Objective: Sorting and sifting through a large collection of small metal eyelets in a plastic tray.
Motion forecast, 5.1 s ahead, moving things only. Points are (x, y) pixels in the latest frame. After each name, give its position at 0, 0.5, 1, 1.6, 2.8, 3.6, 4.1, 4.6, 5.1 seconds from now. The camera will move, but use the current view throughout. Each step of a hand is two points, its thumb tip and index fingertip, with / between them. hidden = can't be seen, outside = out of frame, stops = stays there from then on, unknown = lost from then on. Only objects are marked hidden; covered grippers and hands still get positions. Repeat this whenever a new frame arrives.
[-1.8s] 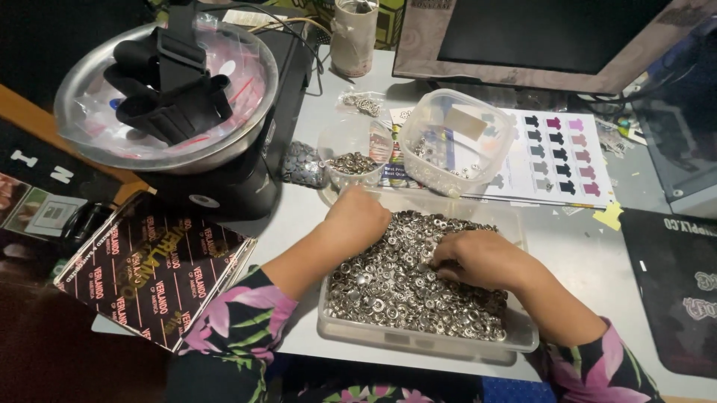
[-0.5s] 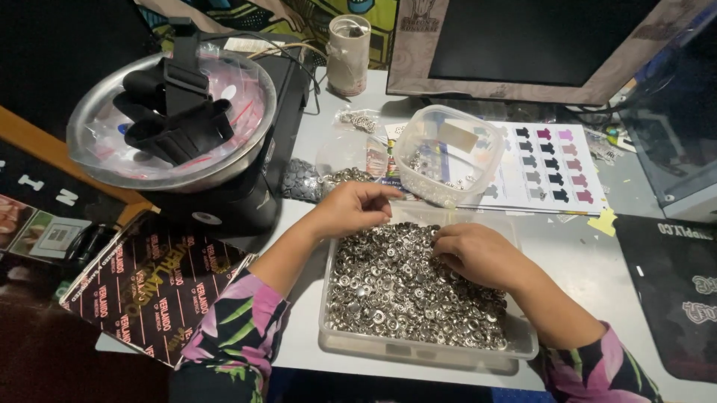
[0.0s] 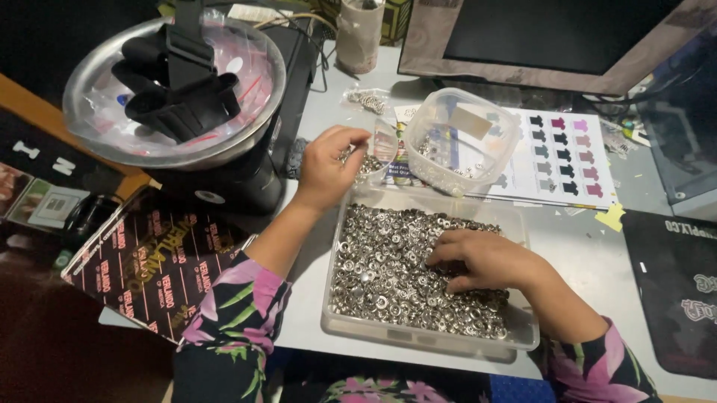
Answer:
left hand: (366, 145)/(372, 137) (364, 250)/(377, 240) (368, 246)/(376, 245) (370, 233)/(384, 234) (359, 261)/(360, 252) (353, 151)/(365, 145) (345, 150)/(359, 145) (365, 231)/(368, 240) (360, 235)/(359, 243)
right hand: (445, 289)/(434, 267) (447, 268)/(442, 264) (443, 267)/(442, 264) (440, 265)/(442, 262) (442, 266)/(442, 261) (443, 267)/(442, 262) stops

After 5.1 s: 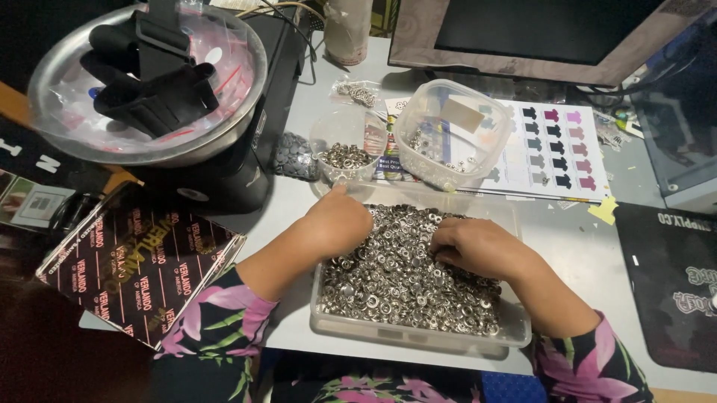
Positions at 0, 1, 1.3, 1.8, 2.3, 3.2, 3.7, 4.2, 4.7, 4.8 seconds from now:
left hand: (350, 229)/(349, 237) (345, 152)/(351, 148) (371, 234)/(380, 232) (367, 247)/(376, 252) (388, 228)/(397, 228) (392, 255)/(396, 243) (376, 255)/(384, 242) (376, 273)/(389, 262) (374, 271)/(384, 271) (378, 270)/(387, 270)
right hand: (439, 257)/(438, 256) (441, 256)/(436, 254) (441, 257)/(438, 255) (441, 256)/(436, 254) (439, 252)/(434, 251) (440, 245)/(432, 243) (444, 256)/(423, 245) (436, 278)/(426, 278) (444, 278)/(432, 284) (443, 269)/(436, 275)

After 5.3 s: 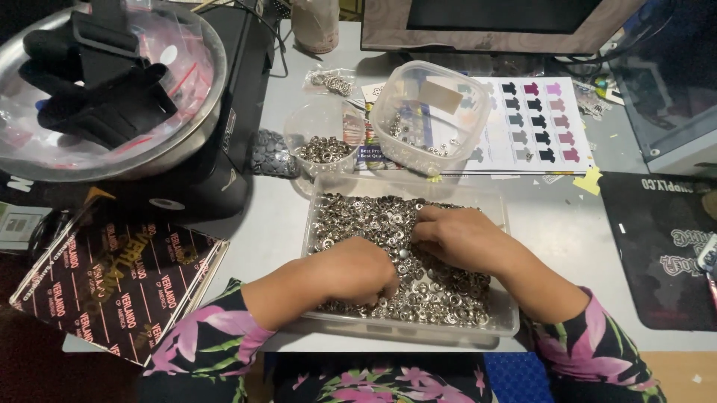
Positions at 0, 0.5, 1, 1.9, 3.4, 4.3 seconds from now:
left hand: (372, 299)/(385, 296) (378, 205)/(389, 207) (317, 143)/(322, 137) (326, 222)/(329, 229) (318, 142)/(326, 134) (354, 260)/(357, 259)
right hand: (426, 245)/(412, 243) (443, 218)/(432, 210) (438, 214)/(433, 213) (435, 216)/(433, 218) (432, 229)/(429, 224) (431, 228)/(428, 223)

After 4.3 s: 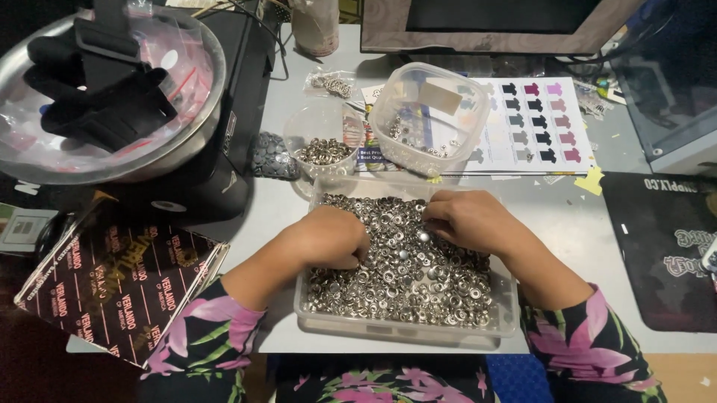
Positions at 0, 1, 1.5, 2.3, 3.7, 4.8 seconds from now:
left hand: (353, 261)/(357, 260) (309, 134)/(308, 131) (305, 141)/(306, 128) (336, 229)/(335, 236) (342, 156)/(348, 150) (314, 140)/(310, 141)
right hand: (431, 229)/(427, 223) (431, 230)/(426, 224) (429, 228)/(425, 224) (428, 229)/(425, 223) (437, 274)/(436, 266) (464, 257)/(473, 261)

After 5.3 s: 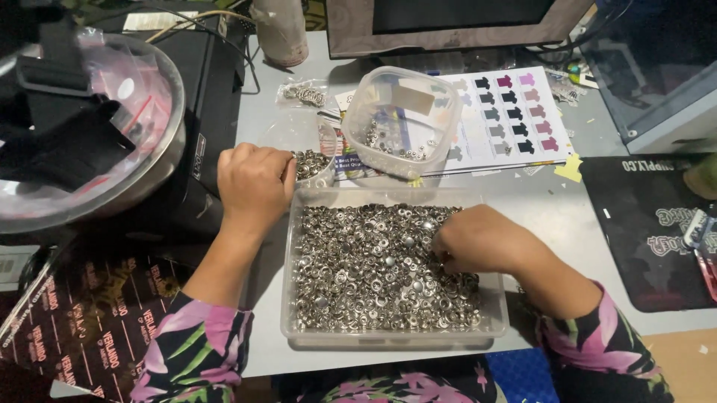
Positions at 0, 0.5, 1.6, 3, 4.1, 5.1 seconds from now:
left hand: (291, 160)/(289, 161) (351, 200)/(348, 198) (295, 162)/(306, 163) (397, 251)/(388, 246) (354, 267)/(364, 261) (370, 242)/(374, 247)
right hand: (449, 267)/(450, 262) (424, 242)/(421, 243) (453, 253)/(456, 249) (402, 247)/(404, 246) (414, 239)/(400, 237) (413, 252)/(404, 247)

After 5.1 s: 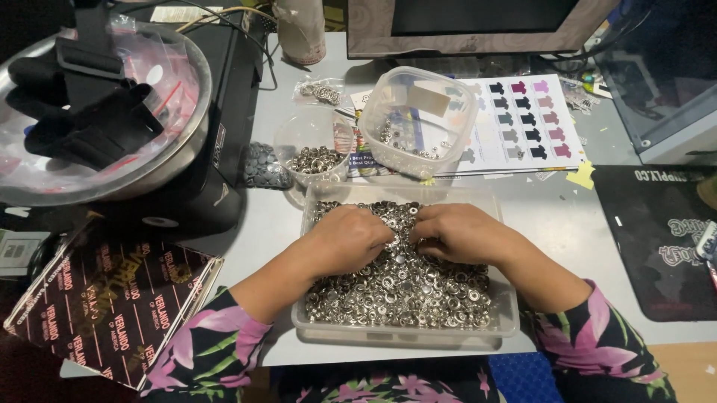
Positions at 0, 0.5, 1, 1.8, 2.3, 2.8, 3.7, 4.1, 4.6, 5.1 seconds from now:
small metal eyelet: hidden hidden hidden hidden hidden (398, 244) (294, 141) hidden hidden hidden
left hand: (381, 238)/(385, 243) (377, 237)/(384, 243) (371, 282)/(375, 272) (381, 255)/(384, 257) (383, 251)/(383, 257) (389, 251)/(390, 246) (294, 144)/(284, 149) (296, 152)/(291, 153) (390, 236)/(388, 234) (377, 251)/(381, 246)
right hand: (423, 250)/(414, 244) (426, 248)/(423, 249) (463, 265)/(453, 265) (442, 259)/(435, 260) (449, 274)/(452, 267) (416, 245)/(411, 245) (465, 222)/(453, 221) (475, 226)/(469, 232) (421, 247)/(413, 245) (421, 240)/(414, 238)

